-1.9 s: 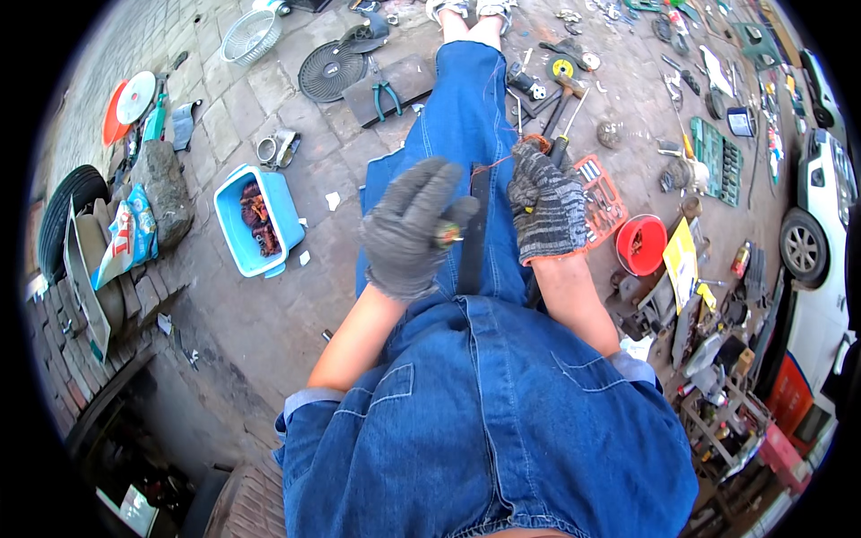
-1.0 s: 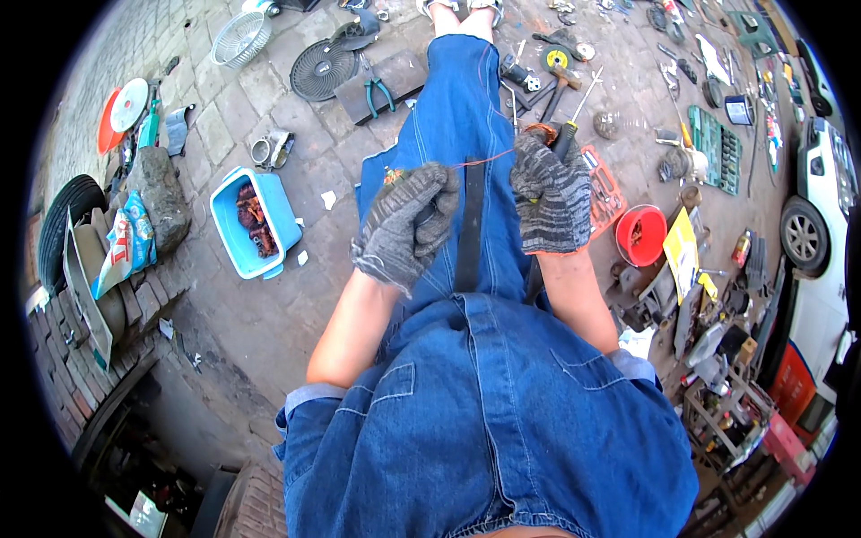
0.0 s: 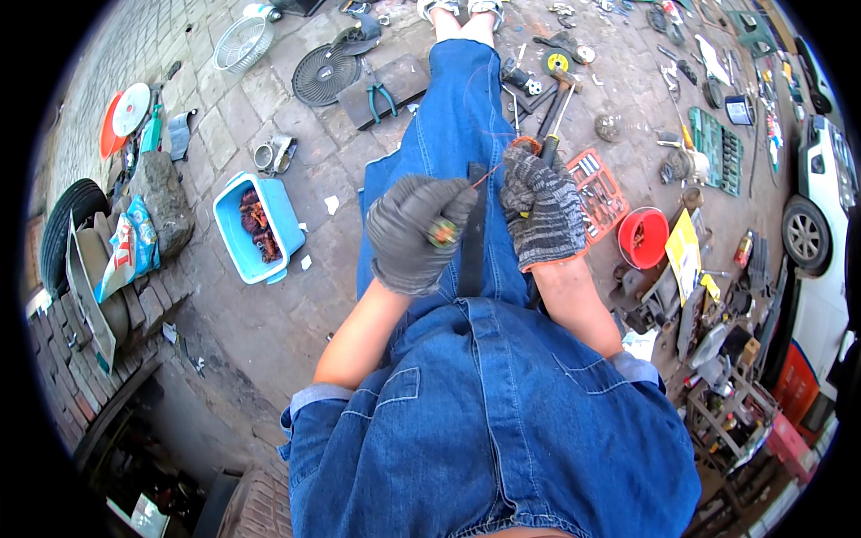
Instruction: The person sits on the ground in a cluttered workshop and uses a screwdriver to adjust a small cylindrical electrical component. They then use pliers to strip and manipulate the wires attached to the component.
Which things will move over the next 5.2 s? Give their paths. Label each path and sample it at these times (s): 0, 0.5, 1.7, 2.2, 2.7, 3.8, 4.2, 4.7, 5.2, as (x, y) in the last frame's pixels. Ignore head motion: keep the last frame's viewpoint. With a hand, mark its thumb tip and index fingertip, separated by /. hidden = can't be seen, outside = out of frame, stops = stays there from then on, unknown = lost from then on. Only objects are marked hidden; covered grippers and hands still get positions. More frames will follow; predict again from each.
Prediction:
small cylindrical motor armature: (443, 233) (391, 186) (426, 186) (403, 223) (473, 236) (404, 213) (440, 202) (375, 186) (449, 241)
bent screwdriver with black and yellow handle: (553, 139) (551, 139) (554, 141) (601, 128) (578, 135) (589, 137) (579, 141) (673, 147) (588, 131)
bundle of copper wire: (525, 144) (518, 151) (526, 160) (576, 134) (553, 140) (551, 145) (539, 154) (631, 149) (558, 139)
left hand: (467, 198)/(460, 180) (431, 169)/(445, 176) (473, 206)/(467, 198) (451, 202)/(432, 177) (471, 199)/(481, 177) (451, 192)/(440, 167) (471, 194)/(469, 170) (407, 190)/(397, 180) (466, 200)/(460, 176)
right hand: (522, 158)/(526, 145) (499, 159)/(510, 152) (513, 167)/(521, 154) (575, 148)/(567, 135) (564, 156)/(554, 148) (529, 159)/(541, 148) (521, 167)/(535, 152) (610, 149)/(609, 140) (555, 159)/(552, 142)

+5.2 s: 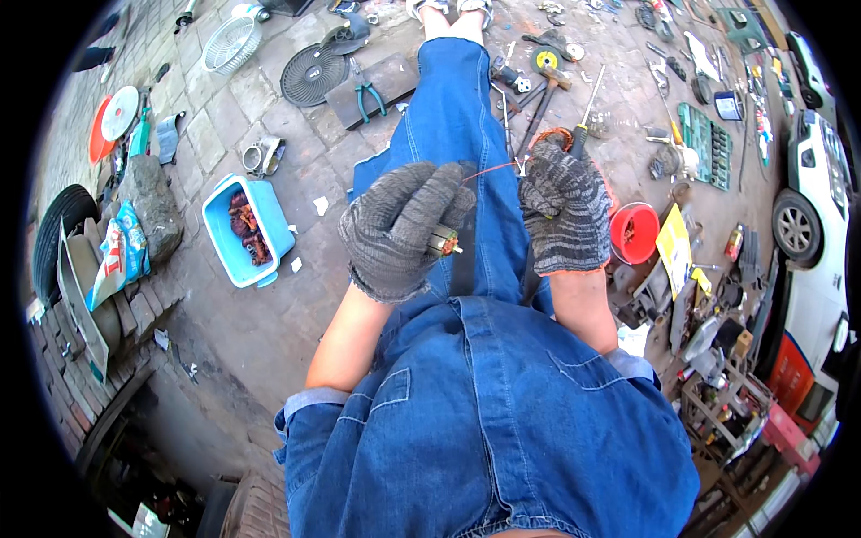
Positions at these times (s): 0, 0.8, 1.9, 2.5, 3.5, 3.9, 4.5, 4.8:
small cylindrical motor armature: (443, 241) (392, 250) (436, 257) (409, 179) (435, 222) (458, 249) (435, 188) (446, 162)
bent screwdriver with black and yellow handle: (581, 129) (576, 135) (537, 131) (556, 143) (532, 137) (508, 151) (521, 180) (571, 152)
bundle of copper wire: (552, 137) (544, 143) (515, 145) (516, 162) (509, 152) (491, 177) (503, 188) (549, 163)
left hand: (459, 200)/(453, 176) (446, 200)/(414, 169) (464, 201)/(430, 172) (458, 193)/(461, 198) (471, 203)/(463, 185) (456, 220)/(471, 194) (475, 203)/(475, 206) (482, 173)/(484, 177)
right hand: (548, 158)/(544, 140) (528, 147)/(535, 145) (523, 159)/(518, 157) (497, 188)/(515, 157) (520, 157)/(507, 158) (485, 200)/(486, 192) (500, 211)/(508, 182) (543, 177)/(551, 162)

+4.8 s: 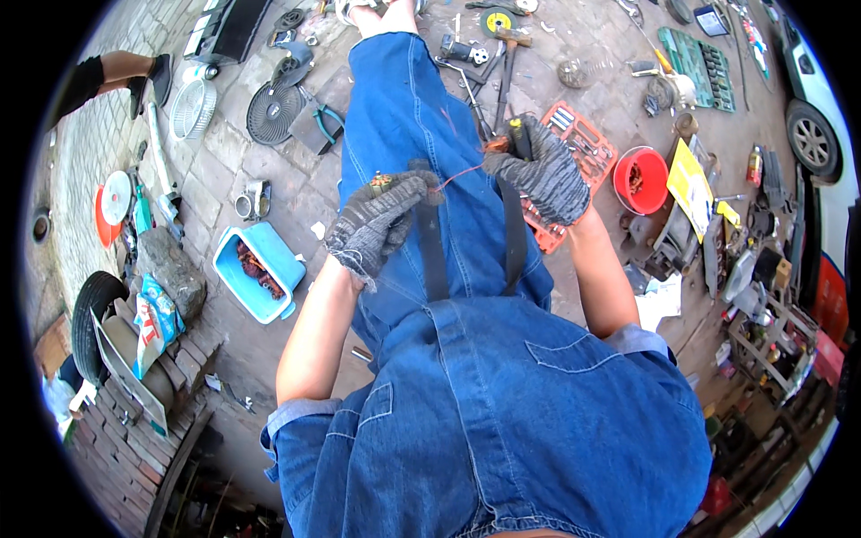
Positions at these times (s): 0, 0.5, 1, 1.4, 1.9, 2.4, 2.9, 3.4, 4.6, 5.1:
small cylindrical motor armature: (382, 183) (373, 147) (379, 132) (387, 150) (503, 122) (506, 102) (495, 90) (332, 206) (278, 318) (294, 284)
bent screwdriver with black and yellow handle: (517, 125) (581, 102) (576, 114) (583, 111) (585, 108) (612, 134) (608, 119) (489, 133) (381, 256) (418, 248)
bundle of copper wire: (495, 145) (565, 104) (558, 121) (567, 128) (571, 117) (594, 138) (548, 144) (462, 162) (368, 266) (410, 235)
left hand: (418, 183)/(429, 183) (411, 145)/(421, 148) (417, 131)/(427, 135) (427, 150)/(436, 152) (533, 126)/(536, 127) (538, 95)/(535, 102) (524, 95)/(525, 98) (277, 202)/(357, 156) (312, 320)/(262, 294) (311, 285)/(276, 257)
right hand: (491, 163)/(498, 142) (559, 100)/(567, 105) (563, 108)/(559, 113) (591, 105)/(577, 111) (594, 104)/(577, 114) (616, 128)/(601, 134) (600, 124)/(592, 125) (476, 155)/(470, 158) (377, 272)/(378, 260) (406, 278)/(420, 231)

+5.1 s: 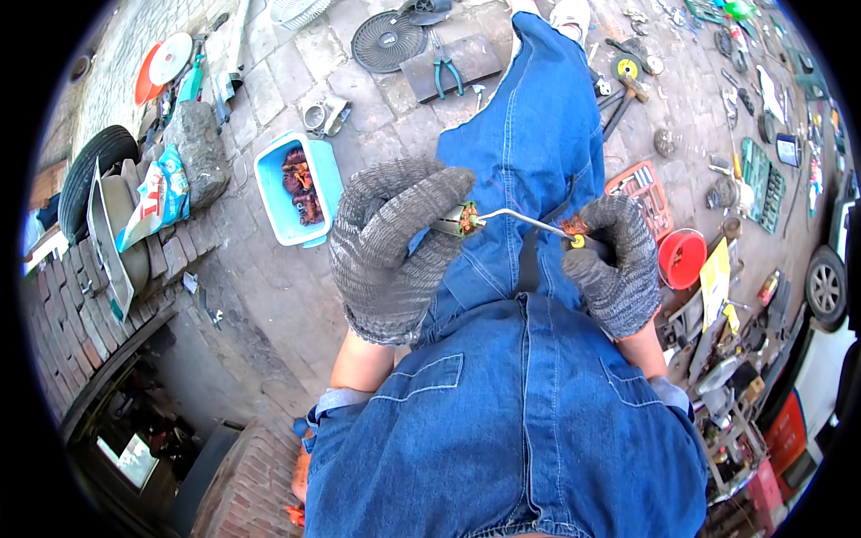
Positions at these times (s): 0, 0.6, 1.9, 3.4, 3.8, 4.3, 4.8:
small cylindrical motor armature: (457, 219) (450, 277) (446, 306) (397, 264) (412, 272) (416, 270) (387, 228)
bent screwdriver with black and yellow handle: (576, 241) (572, 291) (547, 320) (508, 260) (497, 294) (490, 298) (451, 251)
bundle of copper wire: (573, 226) (576, 267) hidden (511, 287) (505, 319) (503, 330) (493, 319)
left hand: (469, 228)/(461, 180) (486, 350)/(458, 221) (485, 293)/(484, 243) (435, 267)/(419, 214) (429, 294)/(403, 224) (441, 270)/(404, 227) (417, 211)/(409, 206)
right hand: (552, 262)/(582, 227) (544, 320)/(582, 270) (528, 337)/(539, 316) (508, 268)/(508, 256) (493, 309)/(504, 299) (489, 313)/(499, 306) (449, 262)/(470, 256)

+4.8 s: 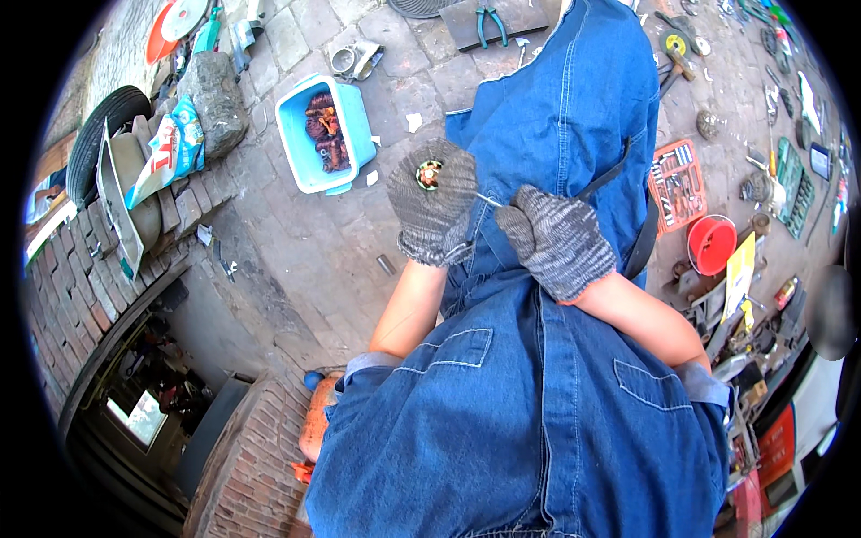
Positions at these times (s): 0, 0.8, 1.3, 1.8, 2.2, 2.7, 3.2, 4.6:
small cylindrical motor armature: (429, 175) (420, 197) (431, 210) (417, 196) (394, 164) (388, 181) (403, 196) (417, 124)
bent screwdriver with black and yellow handle: (499, 206) (516, 227) (519, 239) (490, 225) (493, 217) (497, 207) (503, 223) (507, 182)
bundle of copper wire: (544, 284) (530, 262) (541, 284) (531, 271) (522, 261) (511, 248) (517, 262) (516, 225)
left hand: (465, 158)/(455, 153) (475, 236)/(433, 139) (480, 225)/(446, 157) (448, 174)/(434, 154) (415, 137)/(416, 145) (470, 208)/(408, 150) (481, 230)/(425, 161) (437, 141)/(403, 114)
right hand: (498, 217)/(519, 213) (520, 241)/(532, 235) (528, 260)/(533, 252) (490, 237)/(505, 234) (451, 186)/(466, 181) (512, 233)/(492, 213) (518, 247)/(500, 231) (512, 211)/(509, 187)

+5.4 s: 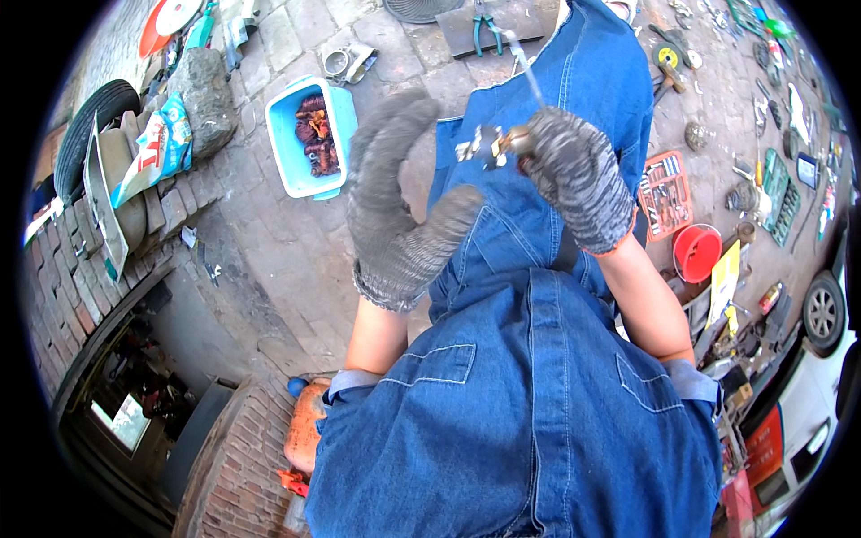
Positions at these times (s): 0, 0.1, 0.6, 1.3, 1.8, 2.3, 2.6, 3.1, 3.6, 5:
small cylindrical motor armature: (487, 145) (479, 172) (427, 145) (421, 149) (425, 151) (427, 160) (421, 160) (425, 170) (424, 170) (391, 98)
bent screwdriver with black and yellow handle: (542, 108) (529, 139) (531, 191) (517, 203) (518, 201) (510, 207) (505, 207) (503, 204) (502, 202) hidden
bundle of copper wire: (521, 163) (522, 172) (528, 227) (524, 244) (524, 243) (514, 247) (509, 248) (514, 247) (516, 248) hidden
left hand: (484, 189)/(438, 113) (508, 198)/(485, 123) (460, 157)/(442, 131) (457, 152)/(430, 121) (455, 153)/(435, 121) (488, 185)/(437, 122) (481, 180)/(434, 129) (477, 182)/(445, 140) (479, 175)/(446, 149) (410, 86)/(405, 90)
right hand: (520, 151)/(517, 131) (505, 165)/(500, 150) (535, 222)/(527, 202) (526, 239)/(517, 214) (523, 235)/(518, 208) (507, 231)/(514, 215) (508, 228)/(513, 213) (515, 234)/(505, 210) (511, 226)/(512, 199) (440, 105)/(450, 103)

